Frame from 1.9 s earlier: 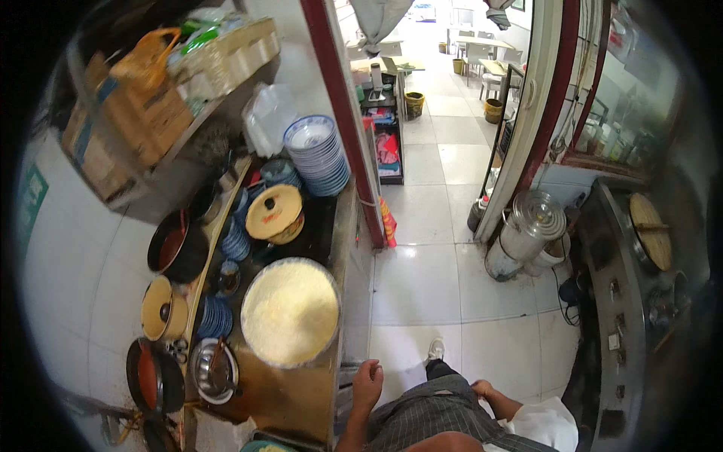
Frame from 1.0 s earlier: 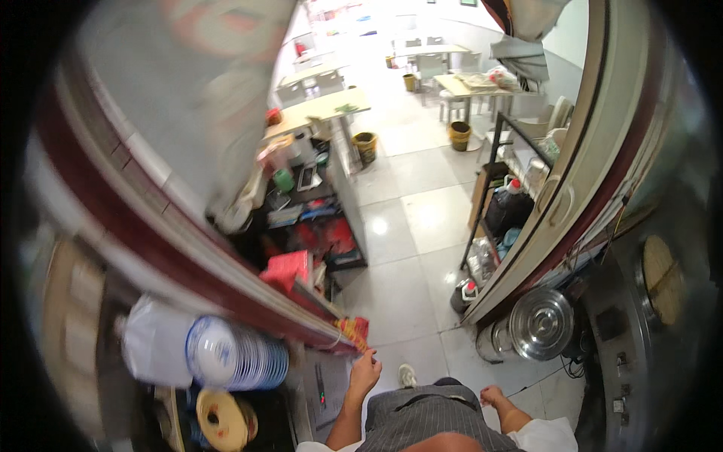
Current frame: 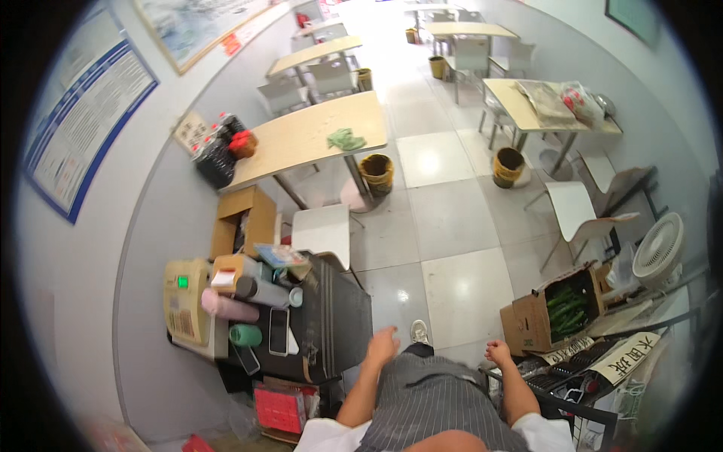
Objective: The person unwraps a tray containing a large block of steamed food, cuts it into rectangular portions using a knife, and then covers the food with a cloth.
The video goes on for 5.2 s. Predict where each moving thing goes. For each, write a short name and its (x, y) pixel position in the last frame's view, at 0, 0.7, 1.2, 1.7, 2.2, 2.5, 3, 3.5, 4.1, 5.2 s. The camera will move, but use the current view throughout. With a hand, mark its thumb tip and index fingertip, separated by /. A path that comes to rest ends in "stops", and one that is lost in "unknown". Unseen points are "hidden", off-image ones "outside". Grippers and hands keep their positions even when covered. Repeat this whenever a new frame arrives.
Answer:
green rag: (346, 139) (346, 139) (358, 135) (490, 81) (514, 103) stops
off-white cover cloth: (546, 102) (546, 102) (546, 102) (546, 102) (546, 102) (544, 105) (544, 105) (558, 96) (557, 97) (528, 122)
left hand: (396, 340)/(394, 330) (352, 164)/(341, 161) (364, 133)/(358, 134) (484, 90)/(493, 90) (503, 97)/(512, 96) (514, 90)/(518, 88) (522, 81)/(523, 81) (545, 64)/(547, 64) (542, 62)/(543, 62) (522, 100)/(531, 102)
right hand: (488, 348)/(487, 345) (495, 253)/(498, 255) (470, 130)/(469, 133) (492, 85)/(490, 89) (534, 128)/(543, 137) (539, 132)/(547, 137) (541, 129)/(544, 131) (576, 109)/(578, 113) (577, 100)/(579, 103) (534, 111)/(545, 113)

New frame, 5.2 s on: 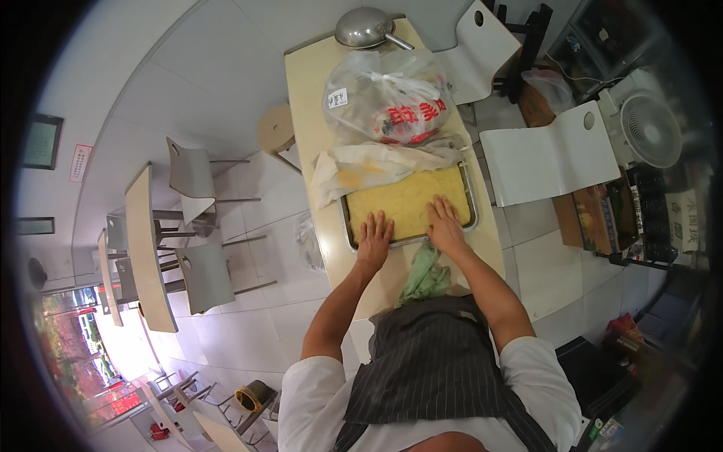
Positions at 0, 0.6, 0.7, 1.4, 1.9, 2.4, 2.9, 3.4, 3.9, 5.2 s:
off-white cover cloth: (378, 165) (378, 165) (378, 165) (378, 165) (386, 198) (418, 202) (616, 290) (643, 323) (683, 319) hidden
metal tray of yellow steamed cake: (408, 206) (433, 235) (436, 234) (442, 232) (432, 230) (453, 261) (582, 331) (620, 358) (655, 353) (709, 265)
left hand: (385, 240)/(391, 219) (438, 256)/(441, 232) (436, 254)/(441, 230) (459, 240)/(468, 219) (373, 201)/(376, 189) (393, 194)/(400, 192) (629, 309)/(634, 311) (663, 317)/(664, 321) (702, 309)/(701, 312) unknown
right hand: (428, 227)/(431, 200) (468, 225)/(475, 207) (471, 225)/(477, 208) (479, 224)/(485, 208) (453, 250)/(453, 249) (465, 286)/(464, 275) (548, 352)/(554, 337) (597, 369)/(598, 360) (640, 358)/(635, 359) (701, 280)/(701, 279)

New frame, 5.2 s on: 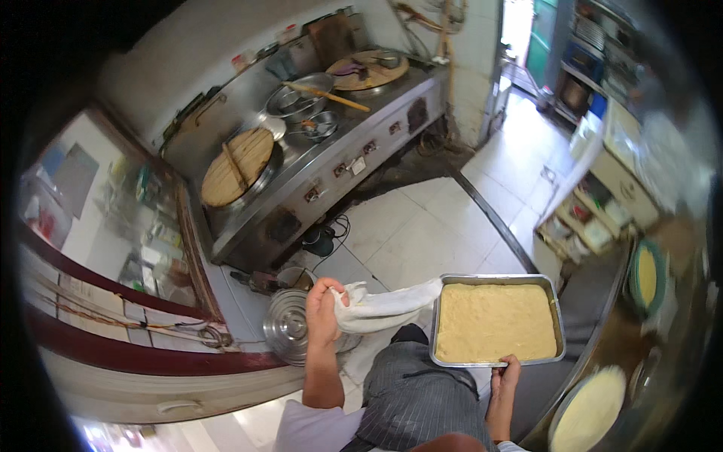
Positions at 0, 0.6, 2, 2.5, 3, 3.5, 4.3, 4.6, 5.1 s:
off-white cover cloth: (382, 306) (376, 197) (310, 165) (235, 113) (274, 164) stops
metal tray of yellow steamed cake: (497, 321) (461, 152) (361, 120) (352, 128) (349, 124) (347, 124) (349, 128) (354, 125) (359, 123)
cleaver with yellow handle: (363, 73) (363, 73) (363, 73) (363, 73) (363, 73) (361, 77) (351, 63) (349, 68) (377, 88)
left hand: (335, 291)/(342, 289) (364, 164)/(362, 162) (284, 151)/(286, 151) (212, 90)/(209, 96) (293, 174)/(289, 173) (363, 139)/(367, 146) (361, 141)/(365, 146) (355, 146)/(357, 150) (348, 143)/(346, 148)
right hand: (504, 360)/(505, 357) (489, 181)/(491, 181) (385, 128)/(387, 126) (374, 139)/(376, 138) (377, 111)/(378, 114) (370, 96)/(373, 89) (368, 75)/(368, 76) (370, 80)/(371, 81) (395, 112)/(396, 109)

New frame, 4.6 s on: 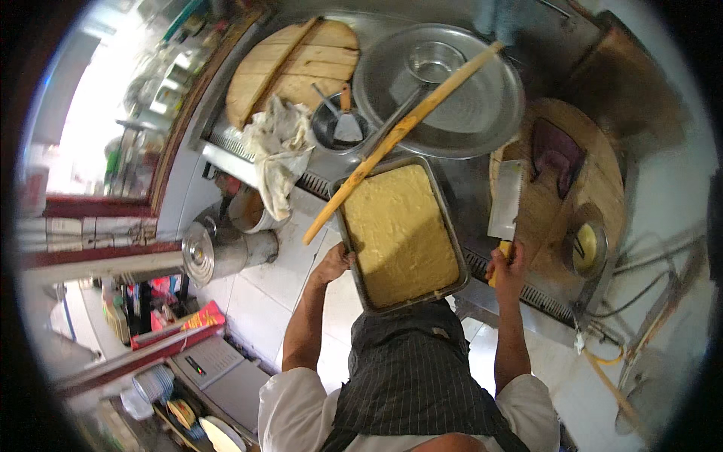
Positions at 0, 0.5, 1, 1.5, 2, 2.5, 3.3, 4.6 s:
metal tray of yellow steamed cake: (399, 235) (404, 243) (435, 247) (431, 253) stops
cleaver with yellow handle: (505, 208) (474, 271) (509, 298) (503, 295) (456, 236) (449, 228) (442, 230) (396, 317)
left hand: (352, 255)/(348, 258) (357, 240)/(353, 236) (389, 233)/(379, 236) (388, 234)/(378, 235) (389, 238)/(382, 238) (391, 240)/(383, 241) stops
right hand: (495, 252)/(503, 245) (445, 297)/(457, 294) (463, 305)/(471, 305) (465, 310)/(473, 310) (443, 266)/(464, 242) (437, 266)/(456, 240) (437, 272)/(456, 241) (388, 360)/(412, 338)

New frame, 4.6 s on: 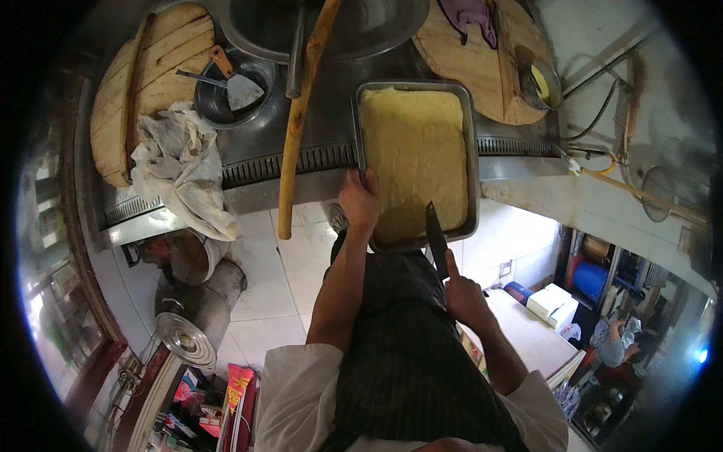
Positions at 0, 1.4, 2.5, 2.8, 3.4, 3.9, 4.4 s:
metal tray of yellow steamed cake: (415, 163) (393, 152) (406, 158) stops
cleaver with yellow handle: (436, 241) (481, 161) (422, 139) (421, 136) (416, 132) (427, 184) (438, 220)
left hand: (370, 172)/(361, 177) (397, 213)/(392, 211) (333, 177)/(328, 185) (334, 177)/(330, 187) (338, 179)/(333, 190) stops
right hand: (449, 287)/(454, 250) (466, 203)/(479, 193) (426, 185)/(434, 146) (427, 187)/(434, 145) (429, 187)/(429, 143) (438, 228)/(445, 186) (460, 252)/(454, 211)

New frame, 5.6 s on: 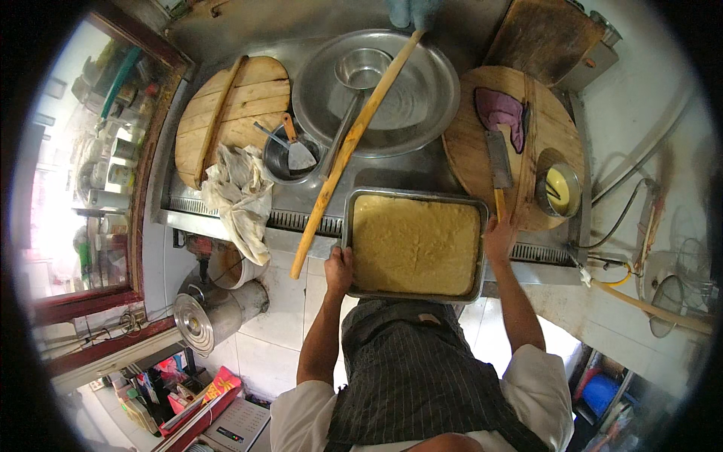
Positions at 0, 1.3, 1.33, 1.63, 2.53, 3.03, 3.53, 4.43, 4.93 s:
metal tray of yellow steamed cake: (415, 245) (408, 248) (407, 248) (407, 247) (407, 249) (407, 249) (406, 248) (403, 246) (399, 249)
left hand: (349, 248)/(344, 258) (342, 224)/(329, 216) (344, 226)/(331, 218) (354, 216)/(345, 207) (435, 214)/(432, 196) (446, 224)/(442, 199) (444, 227)/(441, 204) (454, 234)/(453, 207) (449, 238)/(450, 213)
right hand: (498, 216)/(503, 207) (458, 299)/(461, 294) (464, 297)/(466, 293) (471, 267)/(482, 256) (446, 196)/(441, 186) (444, 199)/(440, 189) (448, 197)/(442, 186) (453, 203)/(450, 192) (446, 208)/(449, 194)

